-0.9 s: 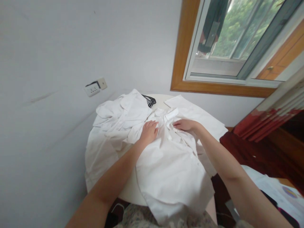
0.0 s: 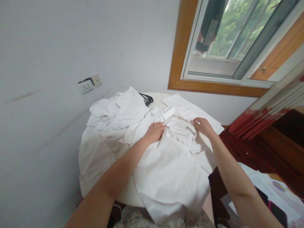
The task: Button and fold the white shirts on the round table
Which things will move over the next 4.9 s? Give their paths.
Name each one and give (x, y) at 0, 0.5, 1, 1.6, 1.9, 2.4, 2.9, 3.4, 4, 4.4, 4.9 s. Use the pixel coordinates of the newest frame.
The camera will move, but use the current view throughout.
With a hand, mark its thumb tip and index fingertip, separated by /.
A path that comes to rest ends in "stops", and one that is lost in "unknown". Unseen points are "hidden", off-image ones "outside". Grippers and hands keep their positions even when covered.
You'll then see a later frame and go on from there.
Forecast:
white button-up shirt: (170, 160) (170, 159) (169, 159) (169, 158) (169, 157) (166, 157) (167, 157) (166, 154) (166, 158) (166, 158) (167, 160)
left hand: (164, 130)/(166, 127) (163, 130)/(167, 126) (163, 130)/(167, 126) (163, 130)/(167, 127) (157, 123)/(159, 118) (149, 119)/(148, 119) (153, 122)/(148, 125) (138, 100)/(135, 102) (159, 127)/(158, 121) (157, 128)/(157, 122) (159, 132)/(160, 128)
right hand: (194, 123)/(193, 122) (197, 108)/(196, 110) (207, 117)/(211, 118) (181, 119)/(180, 117) (179, 121)/(181, 115) (160, 131)/(159, 125) (162, 132)/(161, 126) (162, 132)/(162, 126) (172, 127)/(167, 123) (173, 129)/(170, 125) (180, 126)/(176, 125)

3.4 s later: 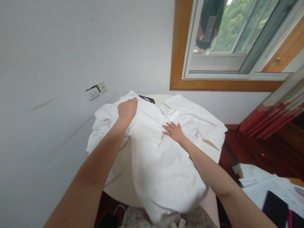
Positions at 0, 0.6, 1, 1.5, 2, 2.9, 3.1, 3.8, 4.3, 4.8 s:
white button-up shirt: (166, 155) (167, 159) (168, 159) (168, 162) (167, 161) (166, 142) (167, 137) (166, 144) (164, 147) (159, 146)
left hand: (137, 103)/(135, 105) (159, 128)/(159, 122) (158, 129)/(158, 124) (158, 133)/(160, 130) (159, 137)/(161, 131) (146, 97)/(146, 97) (149, 97)/(149, 93) (152, 149)/(147, 146) (141, 144)/(142, 140) (132, 139)/(133, 141)
right hand: (163, 133)/(163, 127) (172, 128)/(168, 124) (174, 130)/(171, 126) (180, 127)/(176, 125) (176, 133)/(176, 126) (190, 93)/(190, 92) (183, 93)/(183, 90) (179, 123)/(181, 125) (170, 131)/(166, 129) (171, 128)/(167, 125)

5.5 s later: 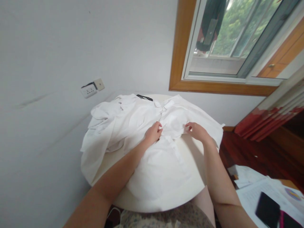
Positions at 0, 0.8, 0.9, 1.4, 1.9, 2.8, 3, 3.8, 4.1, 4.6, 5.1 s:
white button-up shirt: (159, 144) (159, 136) (159, 135) (159, 134) (155, 129) (157, 123) (158, 130) (162, 142) (163, 149) (161, 155) (161, 157)
left hand: (161, 129)/(161, 127) (156, 114)/(157, 113) (156, 114)/(158, 114) (163, 139)/(162, 128) (163, 148)/(160, 133) (145, 116)/(143, 118) unknown
right hand: (187, 131)/(184, 128) (189, 108)/(189, 110) (188, 108)/(189, 108) (186, 124)/(189, 127) (190, 113)/(187, 115) (184, 117)/(181, 117) (182, 129)/(183, 131) (201, 127)/(200, 129) (209, 138)/(207, 132) (165, 141)/(163, 130) (169, 144)/(168, 134)

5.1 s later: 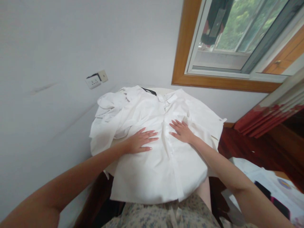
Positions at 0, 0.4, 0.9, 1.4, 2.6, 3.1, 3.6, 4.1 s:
white button-up shirt: (164, 144) (163, 144) (162, 145) (162, 144) (163, 149) (163, 152) (163, 155) (164, 157)
left hand: (150, 149)/(158, 140) (167, 130)/(161, 132) (158, 126)/(157, 128) (163, 126)/(158, 131) (162, 135)/(162, 126) (164, 185)/(165, 151) (162, 126)/(162, 121) (161, 135)/(159, 126)
right hand: (171, 133)/(170, 125) (167, 119)/(165, 119) (168, 119)/(165, 117) (167, 116)/(165, 123) (167, 125)/(167, 119) (167, 129)/(167, 122) (168, 135)/(168, 129) (169, 121)/(167, 120)

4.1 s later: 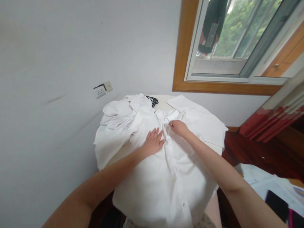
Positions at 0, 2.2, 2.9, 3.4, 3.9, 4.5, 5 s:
white button-up shirt: (167, 163) (167, 152) (168, 153) (169, 153) stops
left hand: (164, 140)/(162, 131) (161, 116)/(161, 114) (161, 119)/(162, 114) (163, 122)/(163, 118) (168, 124)/(169, 119) (171, 125)/(172, 119) (172, 124)/(172, 119)
right hand: (171, 125)/(169, 125) (175, 111)/(174, 112) (168, 119)/(165, 115) (167, 122)/(165, 120) (182, 114)/(182, 112) (189, 113)/(191, 112) (175, 124)/(175, 121)

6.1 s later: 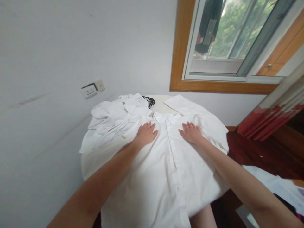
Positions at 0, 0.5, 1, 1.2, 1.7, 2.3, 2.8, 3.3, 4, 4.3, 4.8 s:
white button-up shirt: (169, 165) (169, 163) (169, 161) (169, 161) (168, 160) (165, 160) (166, 160) (168, 160) (168, 158) stops
left hand: (157, 130)/(155, 125) (156, 126)/(154, 120) (161, 122)/(160, 116) (161, 123)/(160, 117) (159, 123)/(160, 119) (136, 109)/(133, 107) (131, 109)/(128, 107) (163, 120)/(165, 118) (163, 122)/(164, 119) (164, 121)/(165, 119) (166, 122)/(165, 121)
right hand: (180, 130)/(183, 124) (169, 124)/(168, 119) (169, 124)/(174, 117) stops

